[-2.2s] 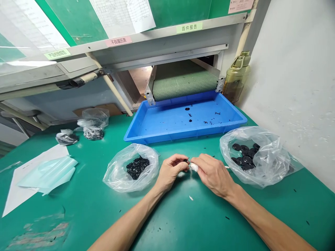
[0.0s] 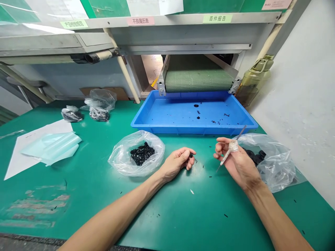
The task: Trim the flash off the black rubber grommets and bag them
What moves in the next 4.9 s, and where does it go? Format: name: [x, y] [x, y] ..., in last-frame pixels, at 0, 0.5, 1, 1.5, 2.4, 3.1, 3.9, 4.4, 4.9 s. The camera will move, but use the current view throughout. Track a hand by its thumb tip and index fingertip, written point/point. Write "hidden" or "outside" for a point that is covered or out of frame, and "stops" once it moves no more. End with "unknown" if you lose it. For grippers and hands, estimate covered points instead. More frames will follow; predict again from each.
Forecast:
thin metal trimming knife with taped handle: [230, 149] [224, 155] [226, 150] [223, 150] [220, 162] [218, 163] stops
left hand: [190, 150]/[195, 155] [192, 153]/[197, 158] [194, 155]/[198, 159] [195, 156]/[199, 161] [195, 156]/[197, 158] stops
right hand: [230, 140]/[217, 141] [226, 145]/[216, 145] [225, 143]/[221, 146] [224, 141]/[219, 145] [215, 146]/[210, 150] [212, 148]/[208, 153] stops

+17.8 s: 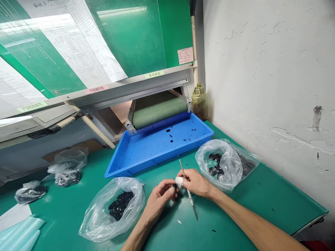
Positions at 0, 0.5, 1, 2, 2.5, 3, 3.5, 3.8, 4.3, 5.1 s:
thin metal trimming knife with taped handle: [188, 190] [189, 190] [188, 189] [188, 189] [189, 190] [191, 180] [190, 177] stops
right hand: [178, 180]/[177, 184] [179, 179]/[177, 183] [179, 179]/[177, 184] [178, 179]/[177, 184] [178, 179]/[177, 183] [181, 169]/[181, 173] [182, 169]/[181, 172] [180, 172]/[180, 175] [182, 170]/[181, 172] [180, 174]/[178, 175]

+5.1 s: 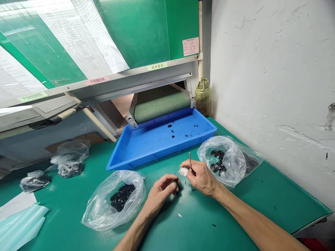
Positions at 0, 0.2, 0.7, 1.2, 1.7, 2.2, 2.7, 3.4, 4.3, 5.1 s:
small black rubber grommet: [177, 182] [177, 183] [176, 182] [174, 183] [168, 184] hidden hidden hidden hidden hidden
larger round black rubber grommet: [170, 125] [170, 125] [170, 125] [170, 125] [170, 125] [170, 125] [170, 125] [170, 125] hidden [178, 174]
left hand: [177, 183]/[178, 180] [176, 183]/[178, 181] [176, 181]/[178, 178] [174, 188]/[176, 179] [169, 188]/[171, 179] [110, 200]/[124, 191] [165, 163]/[173, 162] [176, 132]/[174, 131] [173, 124]/[171, 123] [173, 172]/[174, 173]
right hand: [182, 169]/[180, 170] [183, 169]/[180, 171] [183, 169]/[180, 170] [183, 171]/[182, 171] [183, 170]/[182, 170] [181, 170]/[180, 173] [181, 169]/[180, 173] [182, 168]/[179, 169] [182, 168]/[179, 167] [183, 177]/[179, 177]

